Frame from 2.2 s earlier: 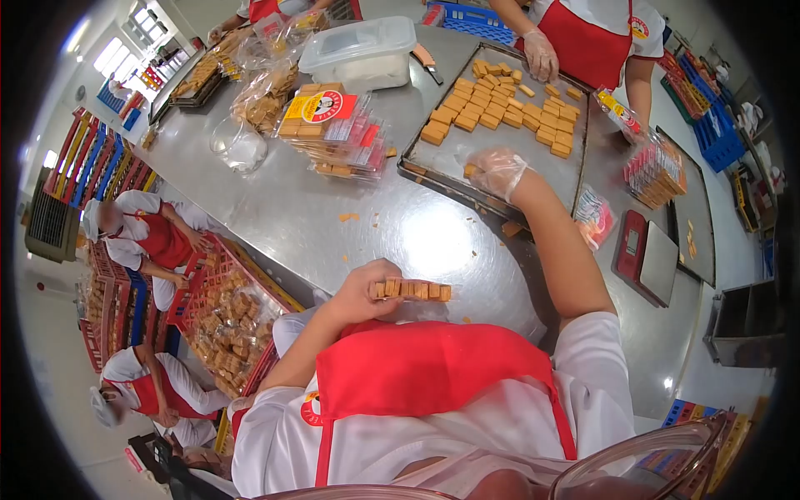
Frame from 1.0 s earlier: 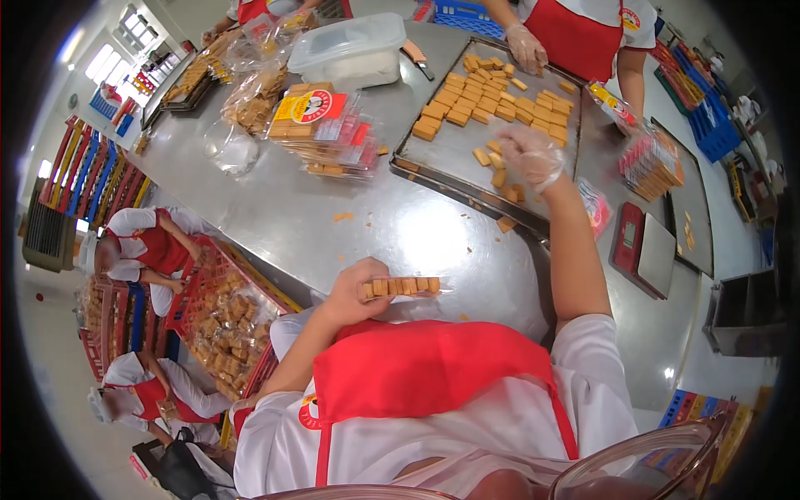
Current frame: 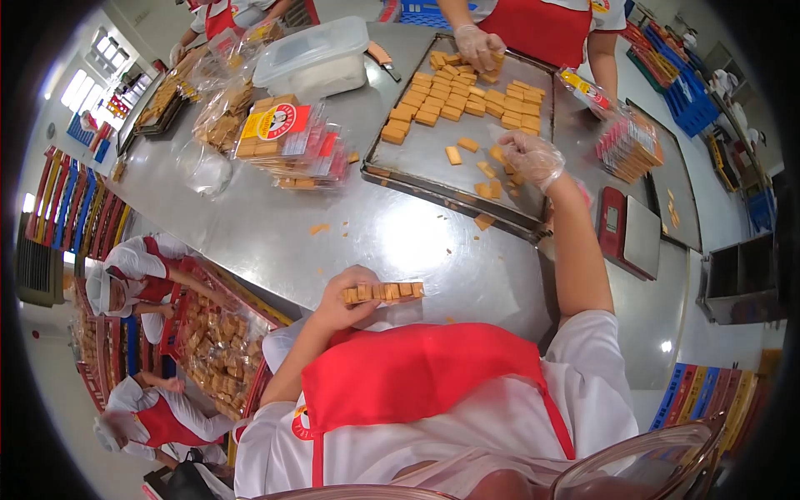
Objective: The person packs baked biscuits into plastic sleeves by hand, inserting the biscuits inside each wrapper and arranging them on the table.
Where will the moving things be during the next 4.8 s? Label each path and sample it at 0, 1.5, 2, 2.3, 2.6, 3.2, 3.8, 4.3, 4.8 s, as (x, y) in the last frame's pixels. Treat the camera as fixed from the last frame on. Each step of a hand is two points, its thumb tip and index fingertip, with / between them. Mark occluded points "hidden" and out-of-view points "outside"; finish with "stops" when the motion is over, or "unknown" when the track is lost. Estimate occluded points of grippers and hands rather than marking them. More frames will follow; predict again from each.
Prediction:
clear biscuit sleeve with red and yellow label: (384, 292) (376, 286) (373, 259) (356, 235) (373, 250) (400, 302) (392, 278) (393, 280) (385, 289)
golden rectangular biscuit: hidden hidden (434, 224) (427, 252) (413, 261) (439, 215) (460, 177) (457, 179) (452, 177)
left hand: (377, 302)/(375, 287) (362, 296)/(362, 276) (364, 269)/(355, 242) (343, 251)/(353, 228) (374, 291)/(366, 244) (395, 299)/(392, 269) (371, 296)/(368, 278) (369, 294)/(365, 276) (360, 296)/(358, 275)
right hand: (506, 149)/(504, 145) (420, 283)/(403, 275) (446, 228)/(445, 215) (431, 245)/(420, 239) (414, 261)/(401, 249) (419, 290)/(411, 294) (468, 179)/(460, 164) (469, 180)/(465, 174) (466, 178)/(468, 172)

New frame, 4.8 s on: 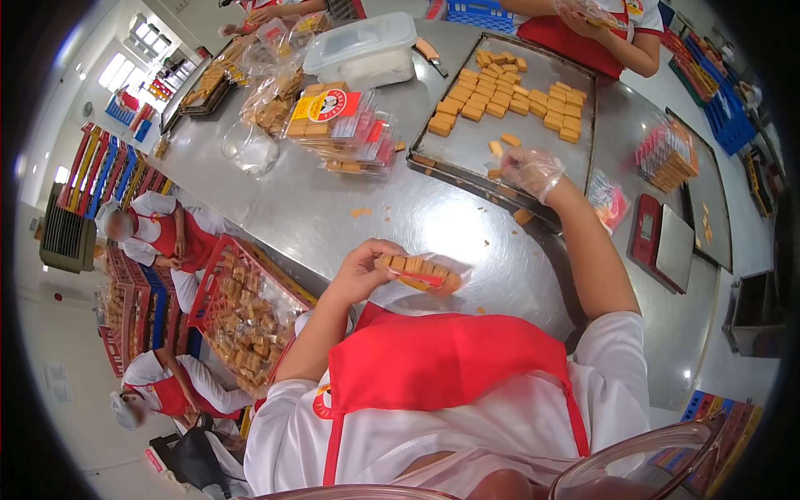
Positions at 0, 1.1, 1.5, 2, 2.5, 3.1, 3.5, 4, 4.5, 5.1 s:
clear biscuit sleeve with red and yellow label: (421, 271) (431, 282) (431, 284) (429, 284) (432, 285) (433, 285) (436, 286) (421, 277) (413, 203) (432, 236)
left hand: (397, 276)/(396, 255) (415, 280)/(417, 250) (421, 285)/(420, 252) (427, 283)/(426, 255) (423, 291)/(429, 253) (423, 280)/(431, 259) (431, 295)/(435, 260) (416, 291)/(419, 259) (412, 250)/(398, 184) (410, 247)/(406, 230)
right hand: (507, 172)/(510, 166) (462, 252)/(451, 244) (468, 252)/(458, 240) (453, 266)/(443, 258) (441, 268)/(440, 259) (464, 261)/(444, 252) (469, 277)/(443, 271) (469, 283)/(444, 280) (480, 203)/(459, 191) (465, 238)/(453, 225)

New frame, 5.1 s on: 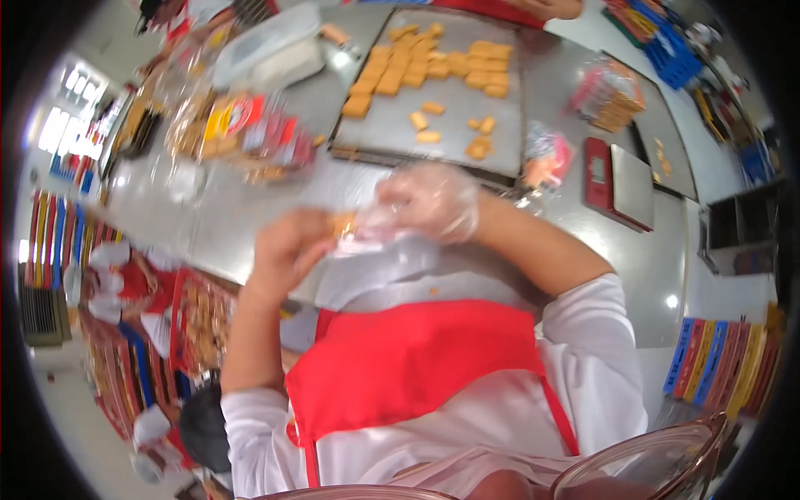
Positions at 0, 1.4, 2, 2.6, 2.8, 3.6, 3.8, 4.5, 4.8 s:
clear biscuit sleeve with red and yellow label: (356, 229) (365, 282) (364, 283) (347, 250) (344, 247) (347, 246) (344, 247) (355, 257) (355, 261)
golden rectangular biscuit: hidden (442, 111) (440, 113) (382, 240) (379, 246) (362, 238) (359, 238) hidden hidden
left hand: (335, 246)/(327, 230) (347, 296)/(346, 281) (349, 299)/(344, 284) (336, 271)/(326, 258) (335, 270)/(326, 254) (335, 268)/(336, 251) (337, 269)/(331, 248) (355, 271)/(344, 238) (356, 273)/(340, 233)
right hand: (393, 223)/(377, 212) (449, 118)/(449, 108) (447, 116)/(449, 105) (395, 237)/(385, 201) (392, 243)/(380, 199) (370, 228)/(359, 196) (371, 234)/(355, 193) (372, 235)/(355, 199) (374, 247)/(354, 209)

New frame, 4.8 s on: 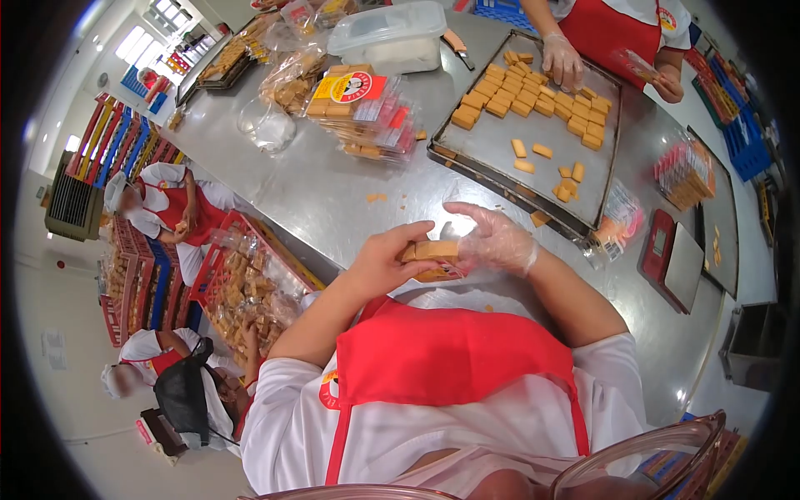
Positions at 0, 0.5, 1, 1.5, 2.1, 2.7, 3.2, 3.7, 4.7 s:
clear biscuit sleeve with red and yellow label: (436, 257) (431, 251) (434, 261) (435, 266) (437, 263) (431, 236) (425, 250) (416, 262) (429, 252)
left hand: (433, 269)/(430, 228) (426, 251)/(407, 201) (428, 258)/(409, 206) (429, 261)/(412, 210) (432, 261)/(418, 212) (409, 232)/(390, 195) (414, 251)/(391, 226) (414, 280)/(391, 233) (397, 256)/(388, 208)
right hand: (460, 251)/(447, 210) (474, 232)/(468, 218) (465, 267)/(451, 227) (460, 286)/(441, 236) (458, 282)/(443, 227) (467, 233)/(455, 205) (462, 275)/(449, 239) (456, 301)/(443, 271) (471, 254)/(458, 237)

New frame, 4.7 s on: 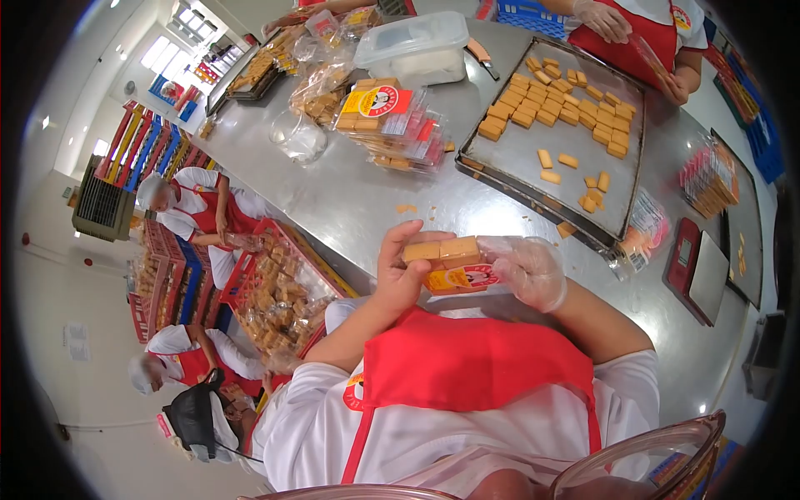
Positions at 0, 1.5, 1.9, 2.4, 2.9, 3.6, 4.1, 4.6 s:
clear biscuit sleeve with red and yellow label: (455, 264) (448, 230) (447, 233) (505, 218) (719, 271) (717, 284) stops
left hand: (423, 268)/(415, 221) (435, 256)/(402, 200) (430, 255)/(391, 197) (429, 254)/(414, 205) (395, 226)/(394, 204) stops
right hand: (495, 267)/(483, 249) (495, 238)/(482, 249) (495, 235)/(487, 248) (554, 219)/(540, 216) (730, 301)/(723, 289) (713, 333)/(702, 322) (714, 323)/(703, 312) (716, 319)/(703, 311)

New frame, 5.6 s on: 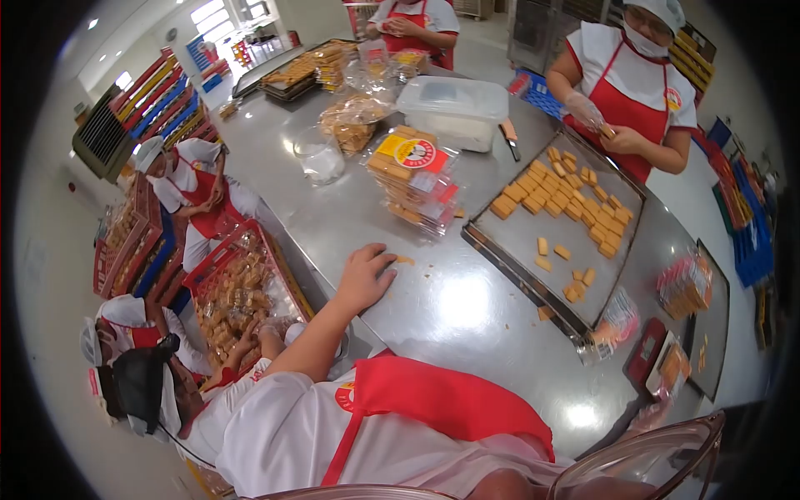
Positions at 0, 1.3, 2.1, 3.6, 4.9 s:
clear biscuit sleeve with red and yellow label: (669, 372) (671, 443) (664, 438) (690, 391) (516, 296)
left hand: (392, 275)/(393, 259) (393, 274)/(396, 259) (340, 216)/(332, 200) (415, 203)/(415, 179) (517, 328)/(530, 299)
right hand: (671, 402)/(660, 398) (679, 463)/(678, 465) (677, 473)/(678, 475) (712, 419)/(707, 415) (570, 301)/(563, 294)

